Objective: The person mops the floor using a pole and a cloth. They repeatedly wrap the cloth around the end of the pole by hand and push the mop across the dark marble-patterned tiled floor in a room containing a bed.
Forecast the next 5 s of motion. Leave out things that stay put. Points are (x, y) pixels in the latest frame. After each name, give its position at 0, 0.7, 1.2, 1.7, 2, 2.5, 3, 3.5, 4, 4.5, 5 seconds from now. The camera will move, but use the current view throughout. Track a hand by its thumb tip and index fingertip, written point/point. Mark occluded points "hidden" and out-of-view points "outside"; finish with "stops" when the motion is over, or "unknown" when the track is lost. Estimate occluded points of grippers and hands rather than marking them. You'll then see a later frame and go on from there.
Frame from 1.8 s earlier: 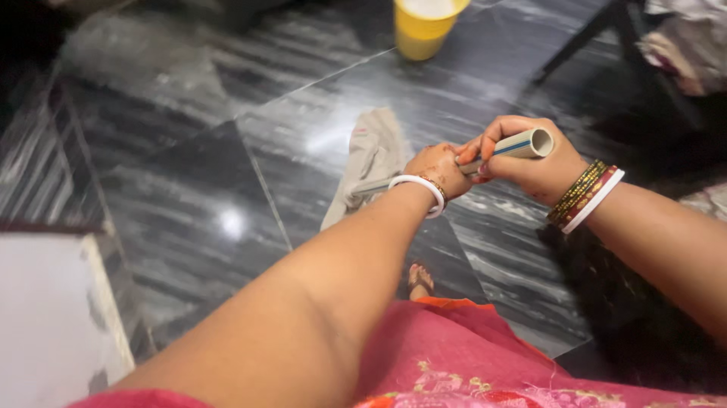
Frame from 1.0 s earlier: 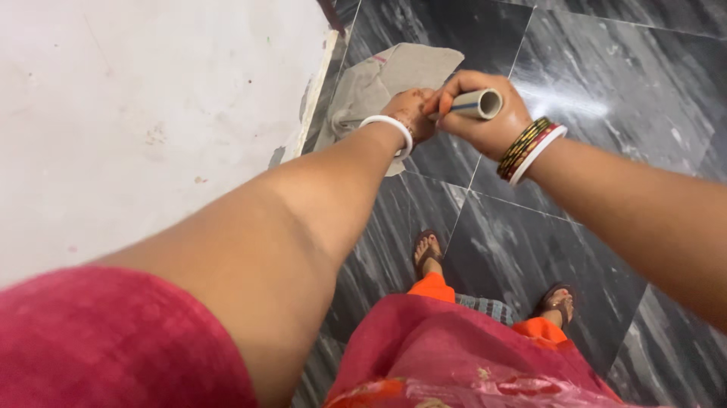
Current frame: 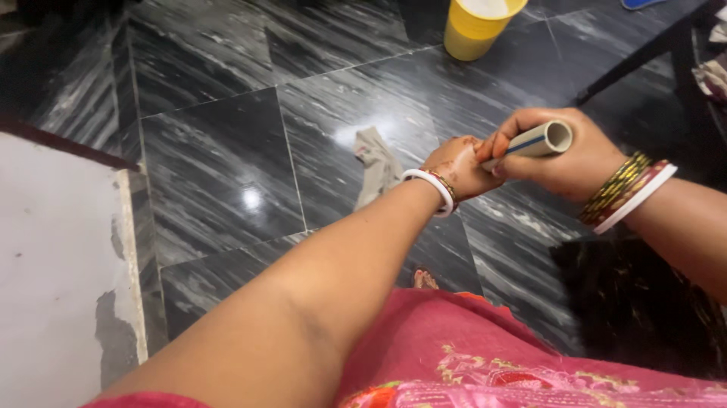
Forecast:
grey mop pole: (488, 163) (280, 154) (122, 200) (103, 189) (246, 155) (483, 161) (356, 223) (172, 314) (198, 341) (422, 315) (531, 350)
beige mop cloth: (377, 172) (226, 200) (133, 260) (145, 269) (181, 213) (398, 177) (291, 238) (120, 349) (120, 359) (326, 320) (425, 324)
left hand: (505, 176)/(495, 167) (301, 161)/(300, 149) (167, 203)/(158, 187) (155, 202)/(145, 190) (278, 175)/(270, 165) (505, 180)/(493, 170) (373, 224)/(371, 216) (199, 306)/(201, 306) (214, 326)/(218, 320) (440, 304)/(442, 288) (547, 347)/(535, 324)
right hand: (500, 164)/(496, 154) (257, 117)/(267, 129) (60, 181)/(69, 186) (50, 213)/(60, 207) (198, 174)/(211, 171) (494, 148)/(508, 147) (350, 239)/(357, 233) (126, 366)/(129, 357) (165, 388)/(166, 380) (439, 351)/(452, 350) (566, 390)/(576, 390)

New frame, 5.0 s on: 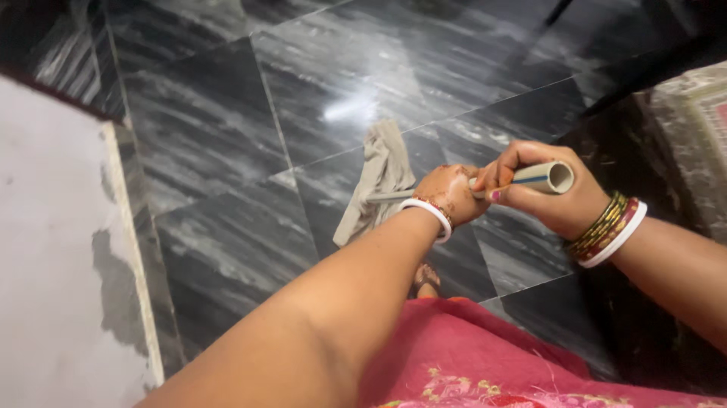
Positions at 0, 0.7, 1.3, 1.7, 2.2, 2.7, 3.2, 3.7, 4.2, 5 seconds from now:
grey mop pole: (475, 188) (202, 271) (222, 292) (389, 236) (510, 233) (334, 307) (214, 372) (277, 358) (500, 347) (351, 381)
beige mop cloth: (378, 181) (134, 298) (148, 306) (302, 261) (412, 230) (263, 313) (161, 385) (205, 381) (403, 370) (299, 395)
left hand: (494, 195)/(487, 184) (217, 267)/(220, 266) (236, 283)/(237, 278) (398, 228)/(394, 221) (520, 242)/(511, 227) (336, 299)/(333, 295) (226, 355)/(220, 346) (279, 338)/(280, 333) (514, 335)/(491, 308) (398, 360)/(383, 338)
right hand: (497, 194)/(504, 190) (181, 300)/(176, 295) (202, 326)/(196, 321) (409, 255)/(404, 250) (556, 260)/(557, 249) (332, 349)/(329, 344) outside outside/(263, 406) outside/(548, 401) outside/(389, 406)

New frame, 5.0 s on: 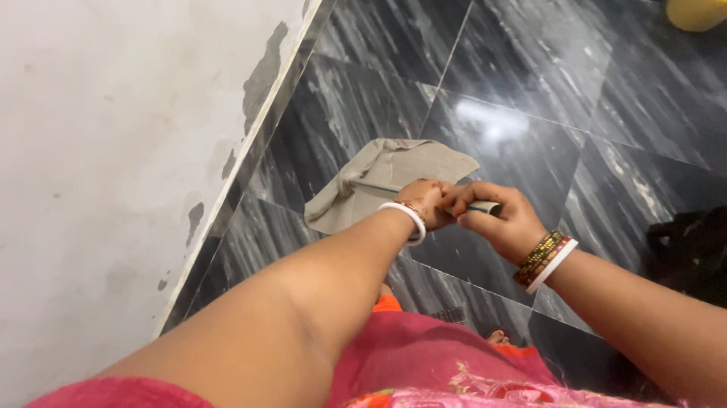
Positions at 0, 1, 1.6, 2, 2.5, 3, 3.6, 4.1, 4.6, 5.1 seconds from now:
grey mop pole: (426, 198) (330, 143) (435, 299) (337, 250) (257, 150) (314, 158) (608, 197) (525, 227) (296, 256) (319, 269)
beige mop cloth: (383, 178) (282, 140) (375, 276) (309, 225) (217, 184) (260, 160) (519, 181) (445, 213) (249, 229) (266, 249)
left hand: (462, 221)/(458, 204) (350, 156)/(349, 157) (485, 321)/(483, 303) (370, 256)/(370, 246) (285, 149)/(280, 140) (324, 172)/(323, 168) (622, 232)/(603, 208) (536, 239)/(528, 222) (306, 254)/(304, 248) (324, 259)/(324, 258)
right hand: (458, 220)/(457, 215) (320, 153)/(324, 156) (501, 341)/(503, 347) (366, 276)/(364, 279) (246, 152)/(247, 139) (297, 171)/(295, 166) (642, 208)/(648, 202) (546, 244)/(553, 238) (284, 280)/(282, 274) (311, 304)/(306, 298)

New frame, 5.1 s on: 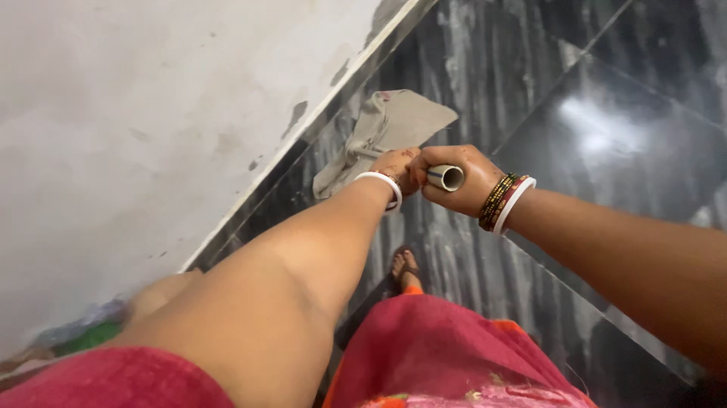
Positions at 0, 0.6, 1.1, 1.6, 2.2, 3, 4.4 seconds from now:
grey mop pole: (425, 171) outside (540, 288) (352, 205) (415, 240) outside (398, 402)
beige mop cloth: (383, 135) (612, 279) (497, 241) (326, 177) (364, 213) (498, 365) (343, 354)
left hand: (422, 172)/(420, 173) outside/(715, 346) (544, 289)/(536, 282) (360, 207)/(355, 194) (416, 237)/(410, 222) outside (420, 391)/(413, 380)
right hand: (424, 188)/(422, 180) outside (574, 335)/(579, 330) (344, 233)/(346, 222) (415, 267)/(413, 258) outside outside

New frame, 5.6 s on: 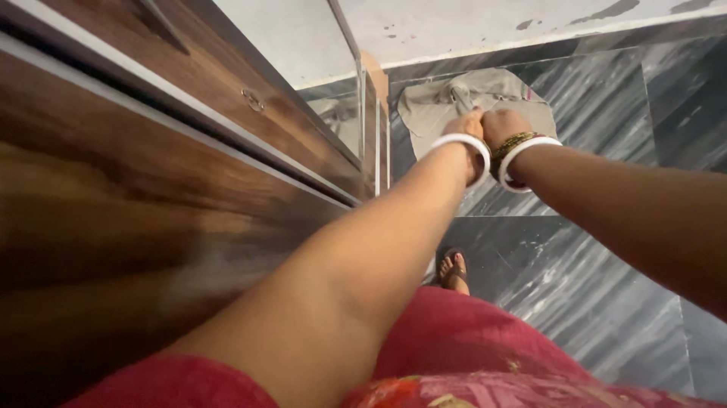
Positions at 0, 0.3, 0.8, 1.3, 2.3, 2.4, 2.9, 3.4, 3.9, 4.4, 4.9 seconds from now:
grey mop pole: (470, 117) (458, 121) (447, 222) (445, 196) (431, 206) (431, 238) (429, 277) (436, 204) (459, 274) (465, 268) (452, 166)
beige mop cloth: (471, 100) (489, 115) (506, 165) (492, 162) (498, 146) (492, 171) (483, 222) (485, 185) (516, 245) (515, 244) (494, 170)
left hand: (479, 138)/(473, 137) (468, 140)/(462, 138) (431, 271)/(423, 256) (432, 226)/(425, 221) (407, 249)/(404, 230) (407, 291)/(400, 266) (404, 327)/(396, 316) (426, 228)/(414, 220) (442, 301)/(429, 277) (452, 307)/(442, 273) (441, 192)/(440, 159)
right hand: (486, 140)/(488, 132) (510, 173)/(505, 173) (622, 260)/(607, 262) (613, 259)/(595, 265) (607, 216)/(587, 219) (601, 237)/(579, 241) (634, 315)/(614, 315) (632, 245)/(611, 248) outside outside/(723, 340) (662, 285)/(637, 284)

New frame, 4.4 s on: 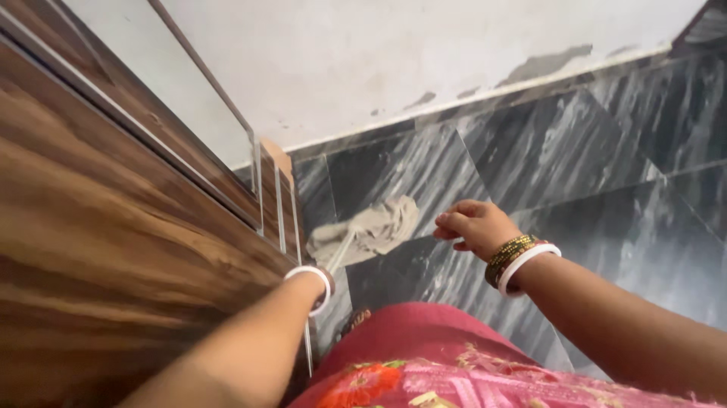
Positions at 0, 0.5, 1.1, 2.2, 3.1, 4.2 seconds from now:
grey mop pole: (336, 258) (321, 195) (321, 246) (345, 285) (394, 353) (409, 279)
beige mop cloth: (366, 232) (349, 193) (351, 206) (376, 267) (413, 309) (401, 223)
left hand: (329, 287)/(324, 270) (315, 213)/(313, 194) (316, 285)/(309, 253) (328, 322)/(321, 313) outside/(382, 390) (427, 328)/(415, 321)
right hand: (442, 215)/(438, 222) (412, 207)/(409, 215) (410, 206)/(408, 214) (471, 322)/(468, 328) (550, 309)/(543, 316) (513, 294)/(504, 296)

